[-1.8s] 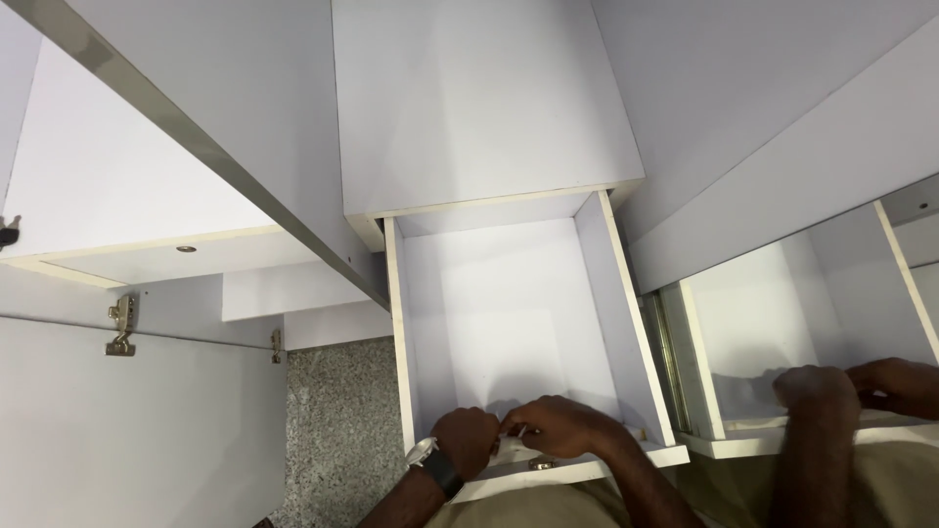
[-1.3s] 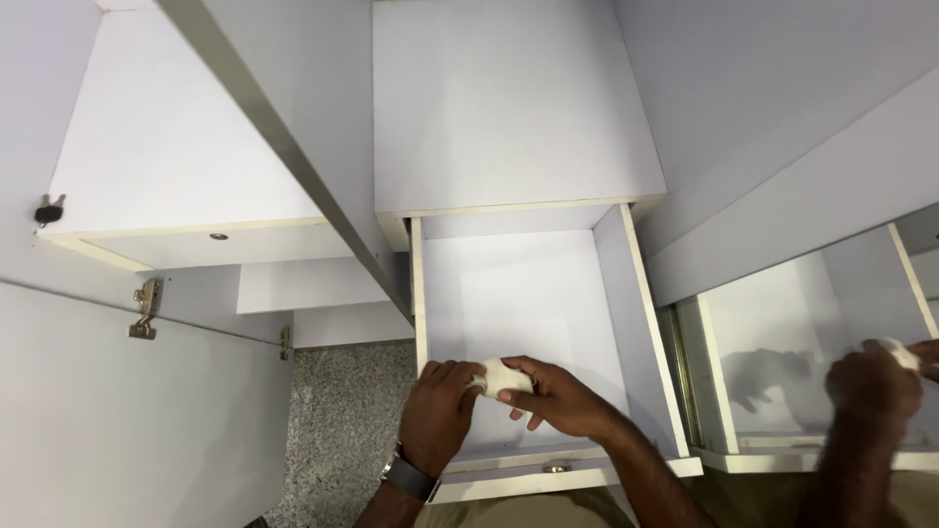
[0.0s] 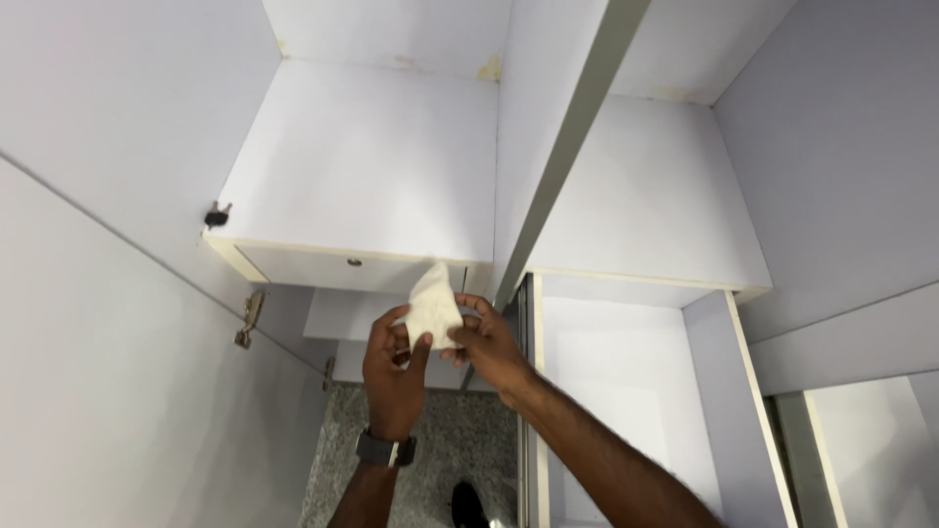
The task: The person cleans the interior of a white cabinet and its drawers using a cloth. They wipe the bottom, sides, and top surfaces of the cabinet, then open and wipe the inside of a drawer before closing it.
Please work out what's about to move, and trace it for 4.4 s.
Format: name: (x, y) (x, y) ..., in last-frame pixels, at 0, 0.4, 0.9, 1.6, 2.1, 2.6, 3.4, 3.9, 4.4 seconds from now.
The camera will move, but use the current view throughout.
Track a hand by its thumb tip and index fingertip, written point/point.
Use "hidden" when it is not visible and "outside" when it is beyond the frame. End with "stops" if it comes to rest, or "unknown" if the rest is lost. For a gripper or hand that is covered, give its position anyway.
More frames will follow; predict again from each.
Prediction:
cream cleaning cloth: (433, 309) (462, 227) stops
white drawer with keyhole: (643, 414) (643, 414) (643, 414) (643, 414) (643, 414) (640, 431) (662, 385) (658, 355) (649, 348)
left hand: (428, 336)/(410, 310) (430, 254)/(413, 230) (550, 518)/(536, 502) outside/(607, 510) outside/(490, 521) outside (590, 481)/(582, 462) (593, 412)/(583, 400) (588, 395)/(576, 382)
right hand: (451, 331)/(452, 304) (452, 286)/(483, 251) (745, 503)/(751, 485) outside outside outside (737, 491)/(788, 467) (727, 426)/(779, 405) (717, 408)/(766, 386)

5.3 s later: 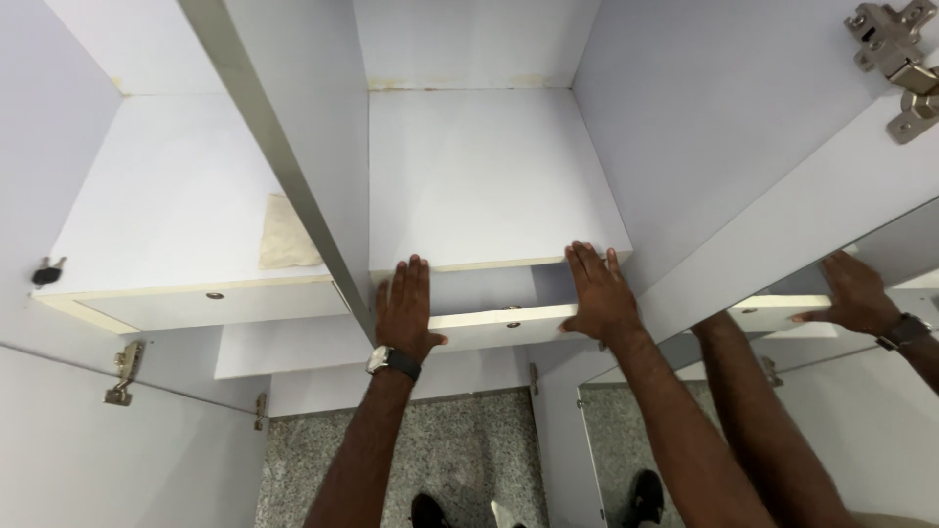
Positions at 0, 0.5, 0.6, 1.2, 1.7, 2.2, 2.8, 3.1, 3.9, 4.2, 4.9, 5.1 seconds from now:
cream cleaning cloth: (288, 235) (288, 235) (288, 235) (288, 235) (288, 235) (288, 235) (288, 235) (288, 235) (288, 235) (288, 235) (312, 203) (316, 192)
white drawer with keyhole: (502, 304) (505, 294) (504, 291) (505, 283) (503, 278) (500, 276) (500, 276) (500, 276) (500, 276) (500, 276) hidden hidden
left hand: (447, 342)/(428, 262) (447, 317)/(425, 259) (445, 311)/(426, 260) (450, 287)/(432, 262) (451, 284)/(433, 252) (453, 285)/(434, 246) (412, 290)/(428, 243) (413, 314)/(424, 258) (284, 479)/(276, 465) (207, 396)/(207, 380) (296, 234)/(293, 201) (298, 217)/(297, 186)
right hand: (563, 334)/(572, 249) (565, 306)/(570, 249) (565, 298)/(570, 247) (546, 278)/(575, 251) (546, 276)/(573, 244) (547, 267)/(570, 247) (541, 267)/(568, 239) (540, 272)/(568, 245) (317, 406)/(319, 384) (254, 308)/(261, 287) (291, 234)/(301, 202) (295, 218)/(309, 187)

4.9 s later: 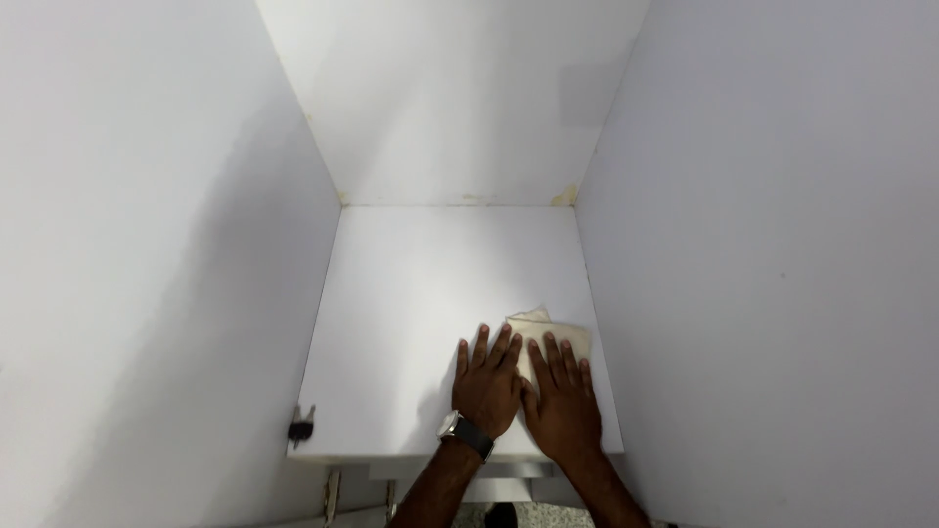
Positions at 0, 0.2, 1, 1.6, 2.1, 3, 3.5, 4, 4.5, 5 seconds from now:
cream cleaning cloth: (547, 346) (549, 331) (576, 194) (508, 239) (516, 268) (511, 284) (519, 287) (538, 233) (527, 214) (412, 242)
left hand: (519, 376)/(517, 336) (519, 354)/(519, 318) (506, 261)/(478, 219) (505, 271)/(486, 230) (497, 265)/(489, 266) (483, 258)/(477, 260) (501, 297)/(505, 276) (541, 251)/(538, 226) (532, 244)/(518, 211) (420, 279)/(405, 246)
right hand: (524, 382)/(533, 342) (523, 360)/(538, 323) (551, 203)/(570, 178) (501, 272)/(492, 239) (528, 287)/(526, 271) (542, 270)/(551, 247) (530, 303)/(541, 277) (544, 249)/(551, 225) (541, 228)/(542, 200) (433, 256)/(425, 227)

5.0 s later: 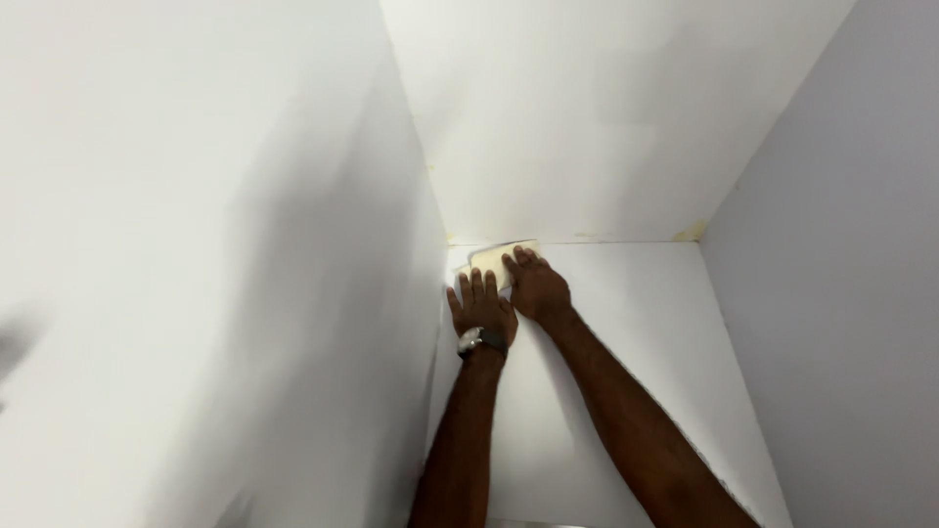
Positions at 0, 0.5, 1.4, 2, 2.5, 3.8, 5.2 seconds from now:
cream cleaning cloth: (496, 265) (460, 279) (539, 281) (588, 331) (588, 399) (467, 389) (615, 306)
left hand: (503, 298)/(489, 270) (492, 315)/(458, 292) (540, 302)/(521, 282) (573, 359)/(573, 325) (574, 430)/(573, 392) (458, 407)/(442, 420) (613, 324)/(611, 312)
right hand: (514, 280)/(506, 255) (461, 280)/(452, 254) (541, 298)/(548, 273) (591, 349)/(603, 324) (588, 415)/(605, 397) (472, 412)/(468, 384) (622, 318)/(629, 303)

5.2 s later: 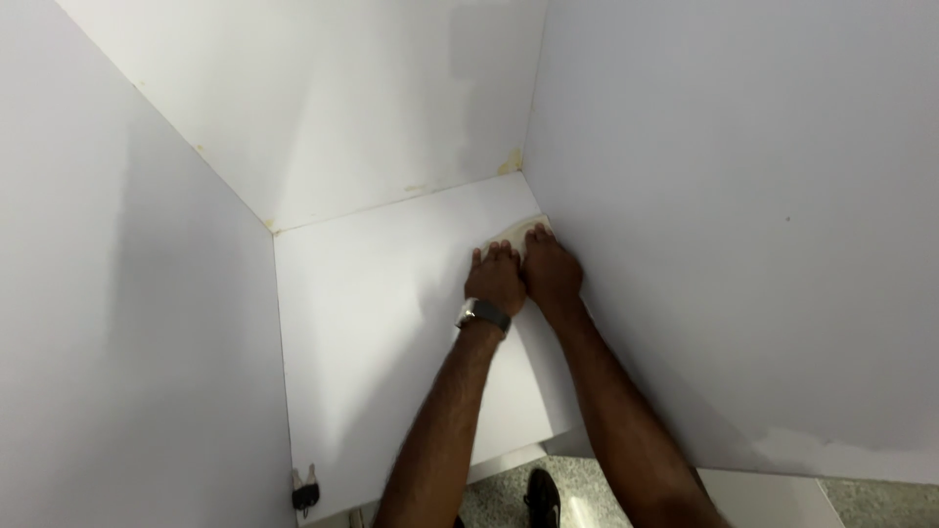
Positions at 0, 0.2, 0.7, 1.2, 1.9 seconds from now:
cream cleaning cloth: (518, 239) (506, 204) (493, 213) (471, 381) outside
left hand: (518, 263)/(515, 248) (509, 224)/(505, 209) (493, 228)/(487, 223) (473, 407)/(458, 393) outside
right hand: (527, 251)/(533, 231) (512, 216)/(518, 194) (502, 226)/(510, 204) (486, 403)/(489, 369) outside

